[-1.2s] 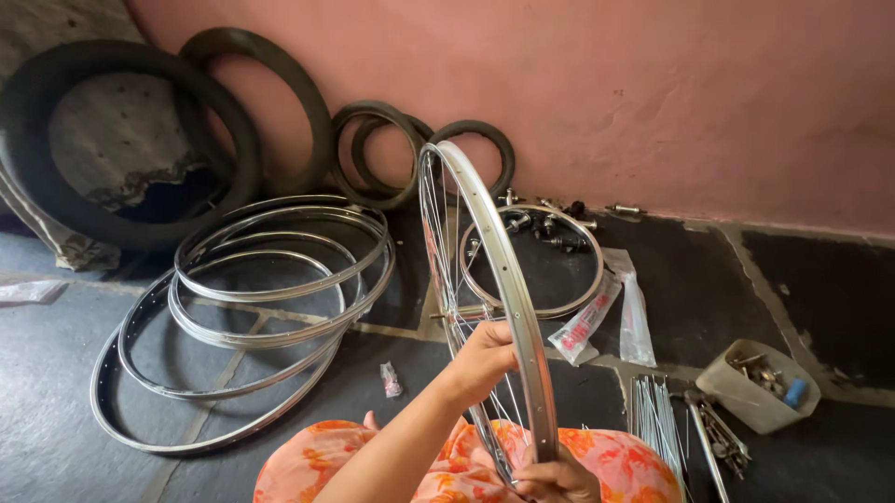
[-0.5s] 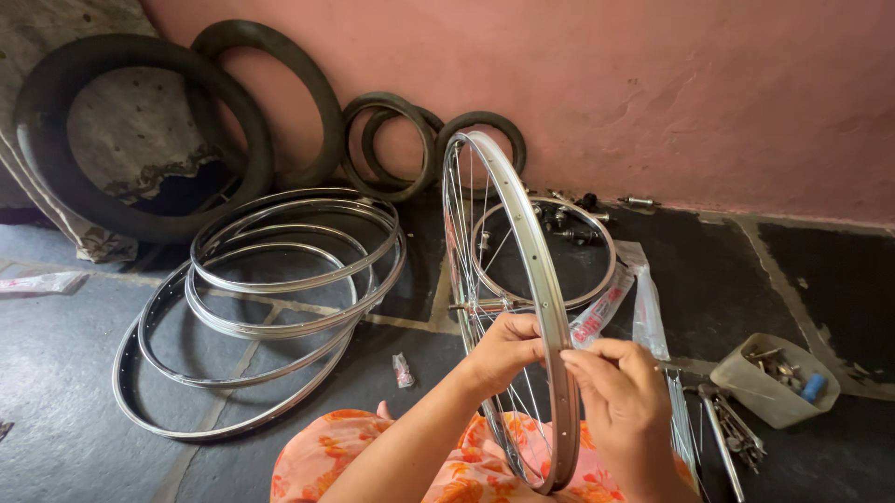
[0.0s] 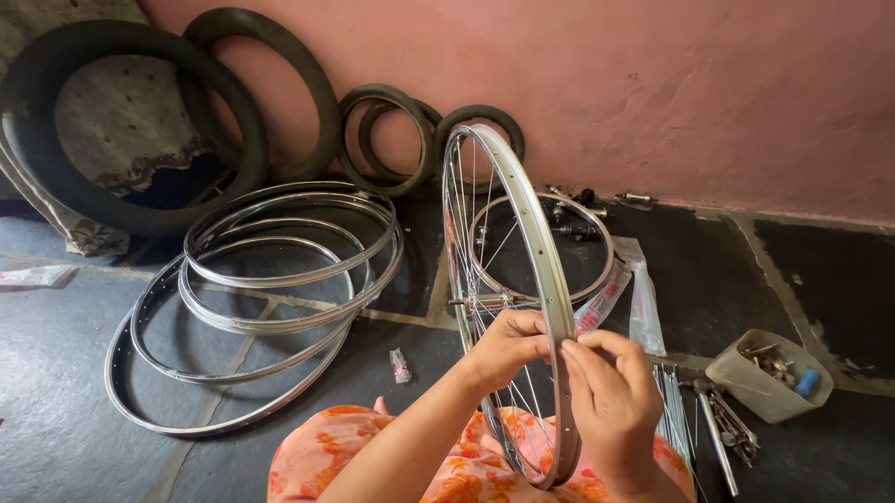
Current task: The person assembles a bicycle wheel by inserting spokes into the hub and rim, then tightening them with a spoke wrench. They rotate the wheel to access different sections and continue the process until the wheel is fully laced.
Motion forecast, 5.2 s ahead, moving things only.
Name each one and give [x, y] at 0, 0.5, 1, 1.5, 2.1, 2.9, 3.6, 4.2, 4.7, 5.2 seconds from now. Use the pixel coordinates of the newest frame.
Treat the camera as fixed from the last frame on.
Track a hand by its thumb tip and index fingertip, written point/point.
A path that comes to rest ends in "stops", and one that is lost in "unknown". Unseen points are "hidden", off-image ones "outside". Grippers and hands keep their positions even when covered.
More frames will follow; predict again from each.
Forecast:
silver spoked bicycle wheel: [506, 303] [506, 302] [502, 300] [480, 295] [419, 301] [458, 304] [488, 307] [495, 308] stops
left hand: [554, 341]/[560, 342] [550, 341]/[559, 344] [544, 340]/[551, 333] [490, 314]/[501, 311] [361, 351]/[380, 352] [383, 348]/[406, 336] [421, 374]/[440, 364] [434, 379]/[454, 367] [439, 385]/[458, 376] [439, 384]/[458, 376]
right hand: [569, 355]/[571, 341] [568, 361]/[567, 345] [560, 362]/[556, 341] [496, 388]/[498, 349] [501, 318]/[500, 303] [515, 304]/[503, 300] [537, 310]/[535, 330] [545, 308]/[540, 324] [546, 302]/[541, 321] [547, 300]/[543, 319]

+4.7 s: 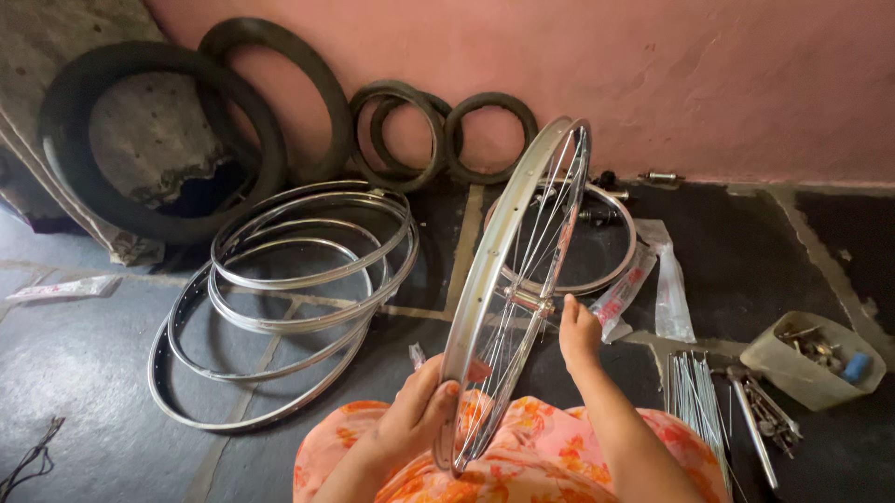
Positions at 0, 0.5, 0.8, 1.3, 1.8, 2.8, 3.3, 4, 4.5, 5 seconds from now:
silver spoked bicycle wheel: [513, 295] [513, 294] [515, 296] [519, 292] [567, 285] [528, 292] [528, 293] [527, 293] [530, 292] [537, 293]
left hand: [456, 379]/[475, 369] [456, 377]/[475, 370] [456, 384]/[474, 372] [466, 366]/[489, 355] [599, 333]/[605, 324] [597, 353]/[592, 350] [595, 362]/[601, 364] [590, 367]/[596, 362] [594, 364]/[600, 358] [603, 371]/[608, 367]
right hand: [568, 291]/[564, 310] [568, 289]/[566, 308] [567, 290]/[565, 309] [572, 296]/[571, 309] [596, 402]/[585, 388] [605, 414]/[583, 425] [605, 426]/[581, 431] [635, 415]/[653, 388] [610, 373]/[612, 364] [615, 373]/[617, 367]

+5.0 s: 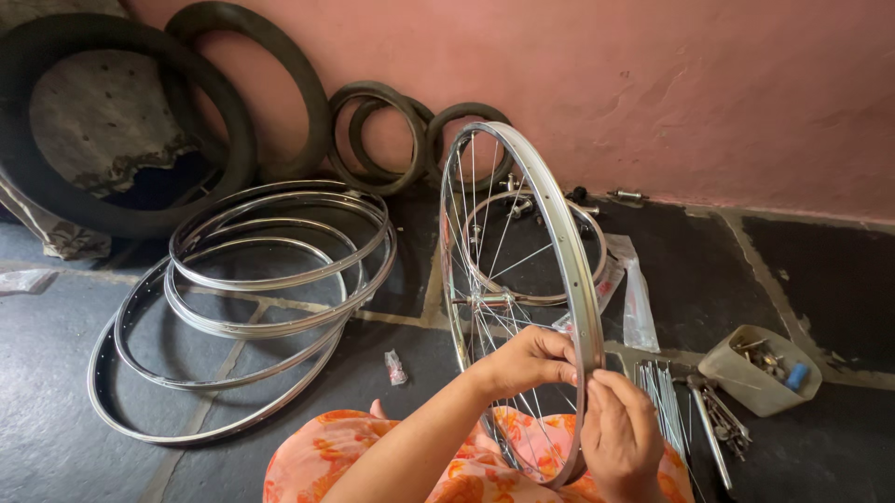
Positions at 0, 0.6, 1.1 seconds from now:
silver spoked bicycle wheel: [517, 302] [479, 301] [403, 299]
left hand: [577, 379]/[583, 375] [536, 373]/[539, 375] [396, 384]/[414, 360]
right hand: [592, 382]/[596, 375] [547, 405]/[582, 379] [447, 439]/[445, 441]

